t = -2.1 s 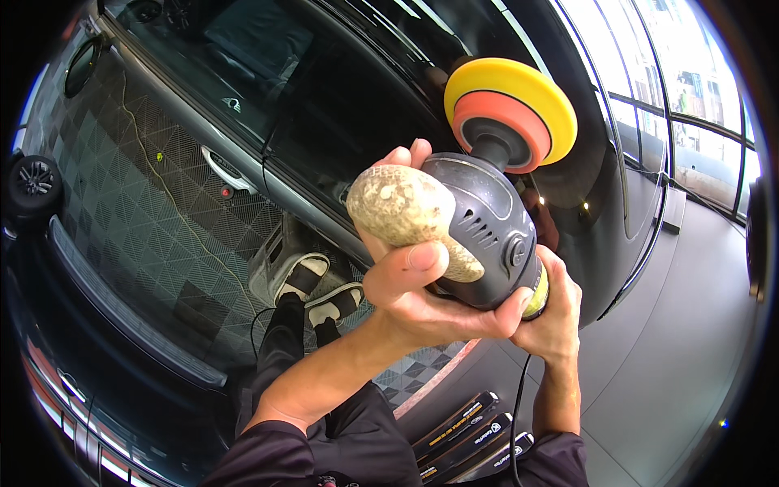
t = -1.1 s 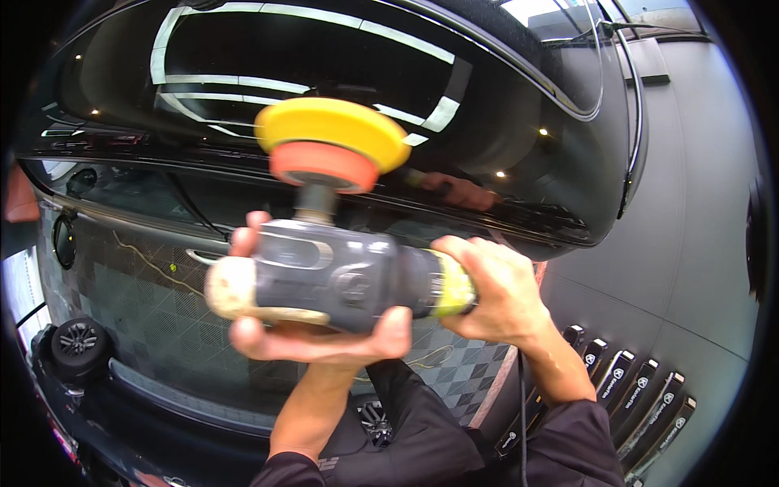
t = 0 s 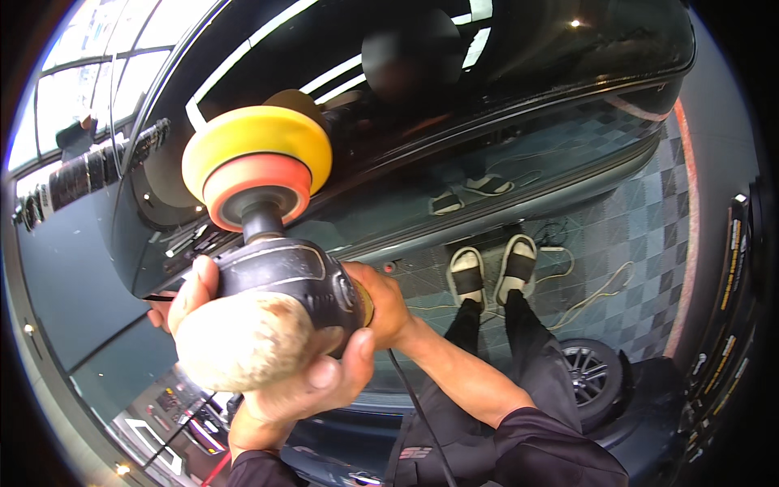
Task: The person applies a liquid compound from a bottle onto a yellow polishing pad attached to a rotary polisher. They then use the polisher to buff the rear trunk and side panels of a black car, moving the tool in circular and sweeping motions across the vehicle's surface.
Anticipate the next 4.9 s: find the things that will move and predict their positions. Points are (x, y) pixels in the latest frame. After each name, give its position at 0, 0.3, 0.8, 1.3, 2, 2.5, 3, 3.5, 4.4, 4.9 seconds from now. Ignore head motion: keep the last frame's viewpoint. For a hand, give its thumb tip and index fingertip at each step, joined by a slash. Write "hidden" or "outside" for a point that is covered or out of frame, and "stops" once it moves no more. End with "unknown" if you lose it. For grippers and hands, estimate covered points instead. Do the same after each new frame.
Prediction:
rotary polisher with yellow pad: (278, 280) (286, 281) (274, 282) (310, 263) (360, 248) (339, 253) (371, 245) (392, 232) (453, 224) (464, 232)
left hand: (320, 319)/(275, 346) (341, 323)/(360, 331) (372, 325)/(423, 301) (411, 317)/(493, 270) (457, 305)/(561, 234) (469, 304)/(571, 232) (488, 295)/(590, 221) (508, 293)/(608, 214) (526, 289)/(638, 187) (534, 298)/(643, 199)
right hand: (329, 337)/(330, 269) (297, 339)/(298, 270) (287, 340)/(293, 267) (299, 334)/(311, 258) (325, 336)/(340, 238) (317, 347)/(321, 250) (341, 324)/(320, 242) (360, 329)/(349, 236) (394, 319)/(410, 206) (414, 310)/(409, 204)

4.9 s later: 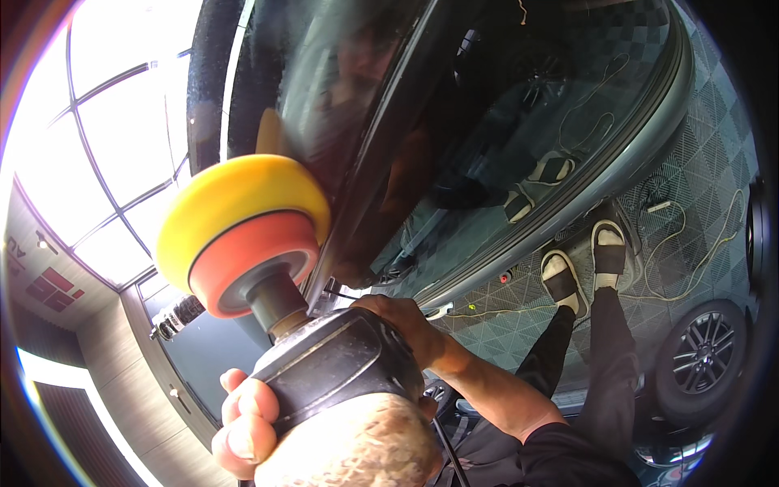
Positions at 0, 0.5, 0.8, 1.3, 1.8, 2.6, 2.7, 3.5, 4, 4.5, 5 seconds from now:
rotary polisher with yellow pad: (323, 359) (313, 354) (312, 343) (281, 325) (288, 336) (288, 274) (304, 276) (317, 330) (297, 180) (242, 285) (255, 331)
left hand: (353, 411)/(264, 402) (384, 399)/(304, 389) (384, 392)/(284, 375) (324, 442)/(246, 444) (373, 428)/(232, 346) (261, 404)/(208, 385) (266, 371)/(201, 355) (301, 364)/(254, 353) (115, 75)/(87, 89) (186, 249)/(172, 231) (229, 314)/(225, 305)
right hand: (364, 384)/(345, 315) (360, 394)/(343, 327) (366, 389)/(349, 320) (373, 401)/(371, 334) (384, 389)/(380, 321) (377, 409)/(398, 320) (389, 406)/(412, 320) (408, 411)/(417, 343) (490, 402)/(502, 305) (332, 380)/(341, 327) (288, 377)/(295, 331)

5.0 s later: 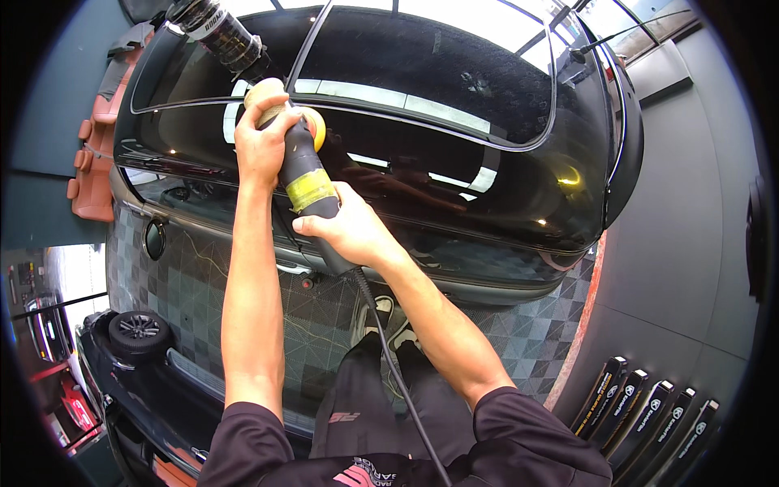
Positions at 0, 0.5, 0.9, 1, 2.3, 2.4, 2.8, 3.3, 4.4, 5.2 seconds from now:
rotary polisher with yellow pad: (297, 156) (484, 197) (519, 216) (506, 212) (314, 217) (331, 223) (446, 234) (445, 243) (517, 252) (411, 198)
left hand: (293, 112)/(288, 98) (513, 166)/(507, 144) (553, 201)/(555, 172) (541, 196)/(544, 158) (316, 199)/(261, 153) (340, 210)/(283, 159) (472, 244)/(446, 176) (456, 265)/(406, 202) (538, 257)/(532, 201) (429, 188)/(368, 134)
right hand: (298, 228)/(323, 195) (467, 262)/(470, 240) (487, 273)/(489, 259) (473, 271)/(479, 256) (324, 289)/(342, 250) (338, 296)/(357, 255) (421, 307)/(432, 273) (418, 306)/(434, 268) (487, 314)/(503, 278) (399, 255)/(443, 199)

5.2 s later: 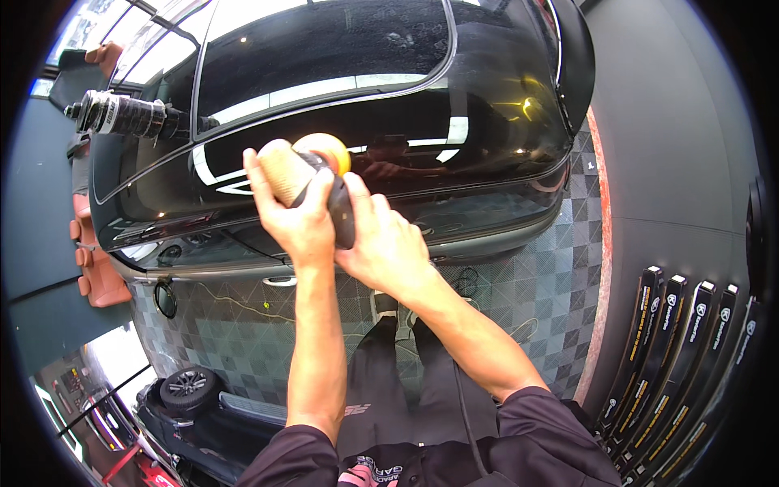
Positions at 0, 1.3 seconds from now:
rotary polisher with yellow pad: (320, 189) (507, 336)
left hand: (329, 172)/(256, 148) (342, 389)/(348, 389)
right hand: (335, 247)/(357, 175) (523, 342)/(491, 357)

